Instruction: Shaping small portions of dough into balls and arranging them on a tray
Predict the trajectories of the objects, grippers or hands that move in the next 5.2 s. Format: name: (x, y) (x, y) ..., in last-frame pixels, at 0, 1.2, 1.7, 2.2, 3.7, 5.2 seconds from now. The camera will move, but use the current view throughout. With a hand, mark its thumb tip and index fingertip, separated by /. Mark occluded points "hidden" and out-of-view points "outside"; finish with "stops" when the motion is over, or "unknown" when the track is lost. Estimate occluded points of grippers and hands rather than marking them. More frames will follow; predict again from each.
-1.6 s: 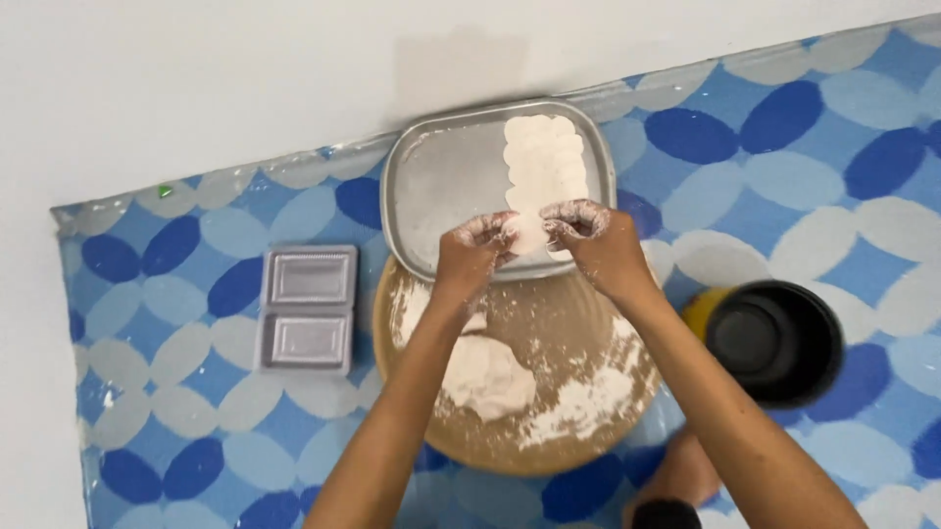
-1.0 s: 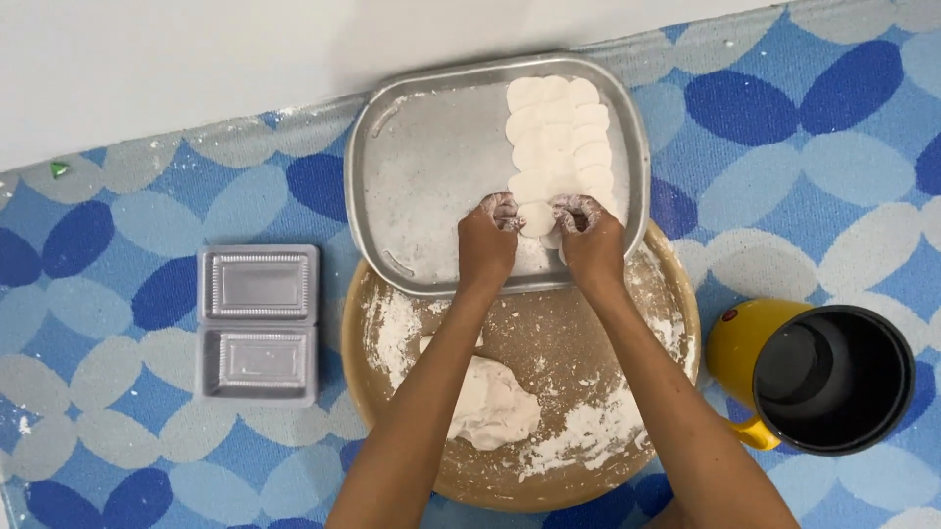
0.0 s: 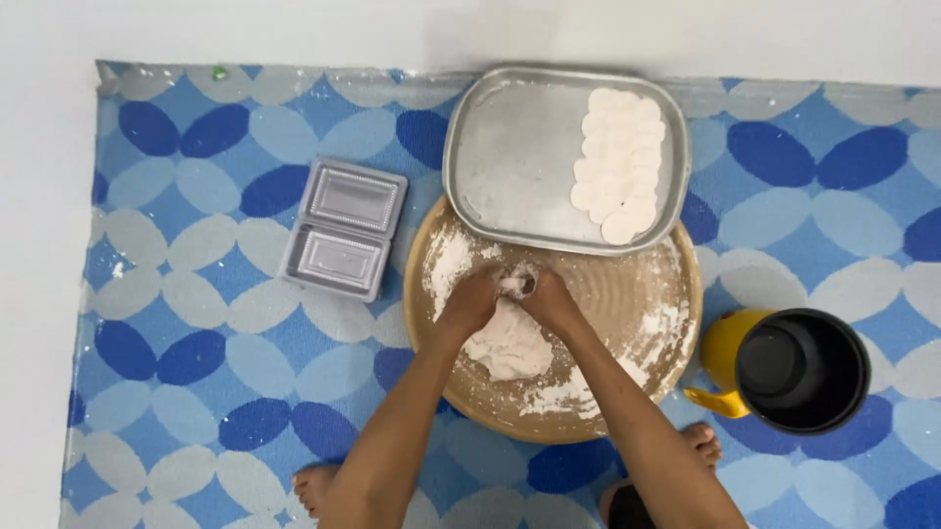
short dough log: (513, 285) (588, 278) stops
small dough ball: hidden (547, 276) (584, 238) (562, 249) (597, 296) (570, 275)
left hand: (494, 292)/(500, 273) (545, 292)/(548, 282) (586, 258)/(586, 225) (569, 255)/(551, 209) (573, 286)/(580, 266) (576, 305)/(569, 254)
right hand: (501, 298)/(515, 280) (609, 295)/(603, 281) (589, 254)/(598, 225) (602, 327)/(619, 244) (588, 343)/(606, 290) (589, 306)/(580, 277)

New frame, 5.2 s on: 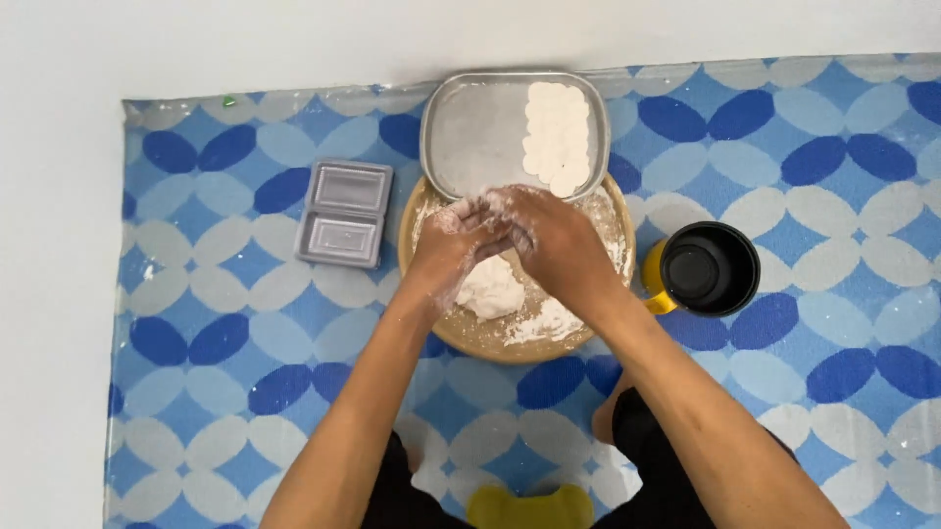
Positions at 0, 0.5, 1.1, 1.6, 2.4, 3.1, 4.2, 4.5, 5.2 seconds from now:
left hand: (503, 228)/(500, 198) (500, 222)/(498, 199) (493, 214)/(502, 198) (481, 204)/(497, 194) (472, 211)/(495, 179) (482, 214)/(469, 181) (510, 214)/(505, 183) (501, 219)/(494, 184) (479, 210)/(483, 177)
right hand: (506, 215)/(500, 198) (503, 215)/(486, 203) (497, 229)/(500, 213) (506, 214)/(503, 199) (510, 206)/(511, 195) (487, 250)/(492, 172) (463, 243)/(494, 140) (499, 229)/(497, 203) (473, 247)/(481, 174)

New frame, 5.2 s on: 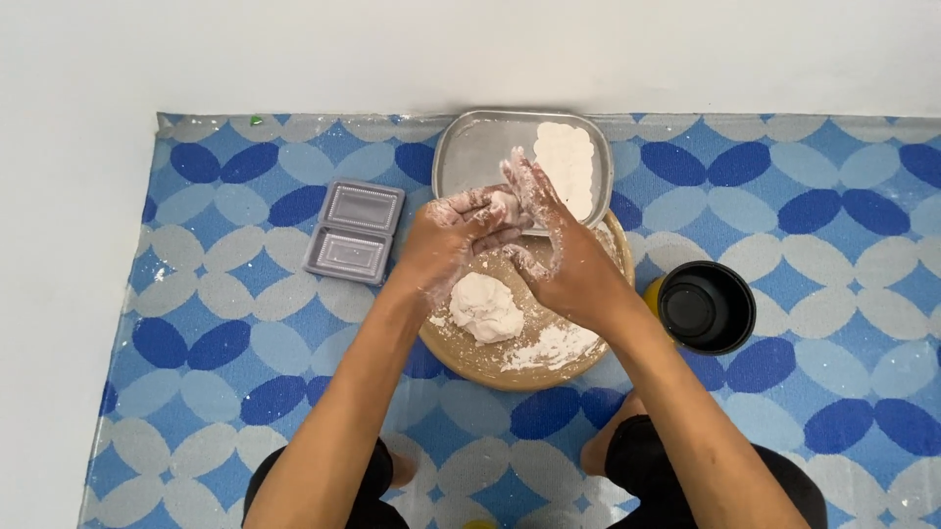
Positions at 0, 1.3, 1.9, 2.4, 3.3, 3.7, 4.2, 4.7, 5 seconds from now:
small dough ball: (506, 207) (497, 199) (511, 211) (546, 192) (512, 230) (508, 236) (516, 221) (512, 220) (522, 237)
left hand: (499, 221)/(503, 190) (502, 214)/(503, 189) (506, 218)/(478, 162) (533, 237)/(495, 154) (510, 240)/(505, 194) (500, 240)/(499, 209) (489, 237)/(502, 216) (493, 236)/(500, 211) (508, 242)/(508, 221)
right hand: (496, 248)/(506, 180) (517, 255)/(501, 164) (516, 227)/(517, 197) (541, 209)/(542, 193) (528, 238)/(522, 226) (511, 237)/(498, 206) (527, 234)/(515, 214) (512, 277)/(530, 190) (535, 284)/(519, 200)

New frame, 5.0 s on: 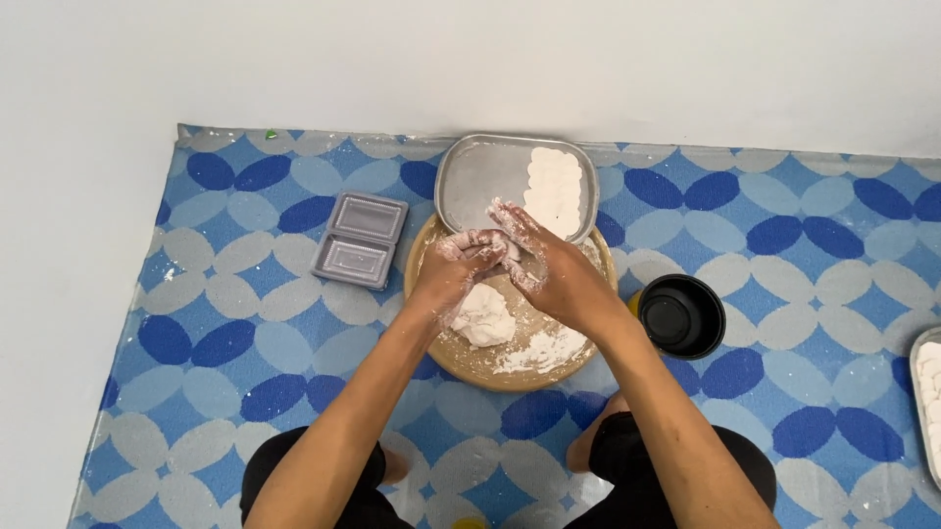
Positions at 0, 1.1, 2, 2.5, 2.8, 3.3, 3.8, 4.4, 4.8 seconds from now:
small dough ball: (509, 251) (489, 232) hidden hidden (516, 260) (501, 228) (528, 219) (512, 213) (558, 205)
left hand: (495, 257)/(495, 237) (479, 244)/(481, 234) (421, 186)/(510, 176) (493, 218)/(546, 217) (456, 213)/(513, 226) (403, 191)/(474, 190) (548, 242)/(531, 215) (506, 213)/(508, 200) (464, 188)/(496, 202)
right hand: (520, 293)/(507, 217) (483, 267)/(489, 231) (478, 265)/(467, 234) (498, 237)/(480, 171) (546, 195)/(514, 179) (496, 229)/(494, 210) (579, 172)/(563, 196) (512, 219)/(528, 168) (565, 184)/(554, 171)

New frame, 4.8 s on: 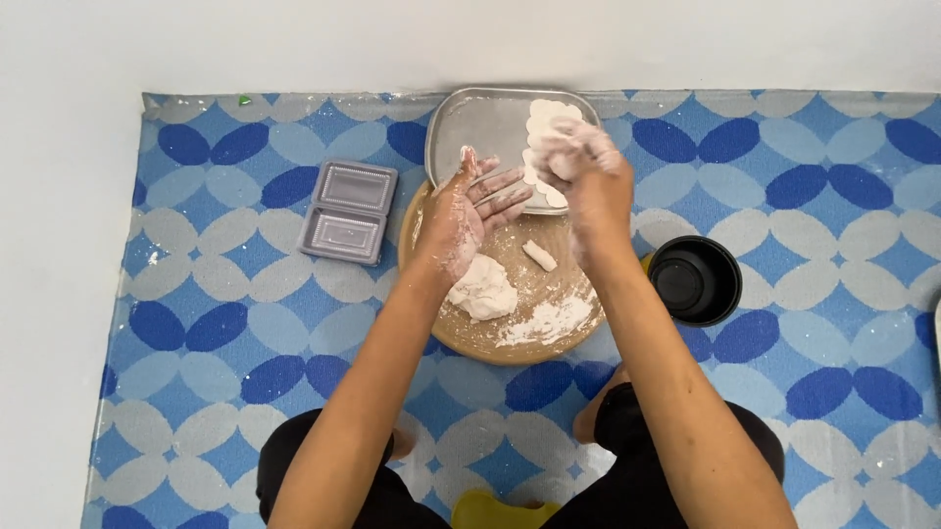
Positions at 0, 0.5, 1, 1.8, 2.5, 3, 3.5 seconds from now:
small dough ball: (562, 162) (505, 174) (490, 172) (549, 200) (506, 214) (498, 228) (492, 239)
left hand: (459, 148)/(494, 163) (504, 169)/(502, 155) (495, 171)/(493, 151) (439, 159)/(477, 155) (456, 162)/(525, 164) (427, 189)/(491, 204) (456, 213)/(506, 196)
right hand: (568, 138)/(556, 124) (580, 113)/(531, 131) (594, 122)/(551, 140) (581, 149)/(552, 194) (505, 148)/(487, 101) (471, 200)/(483, 128) (472, 239)/(488, 174)

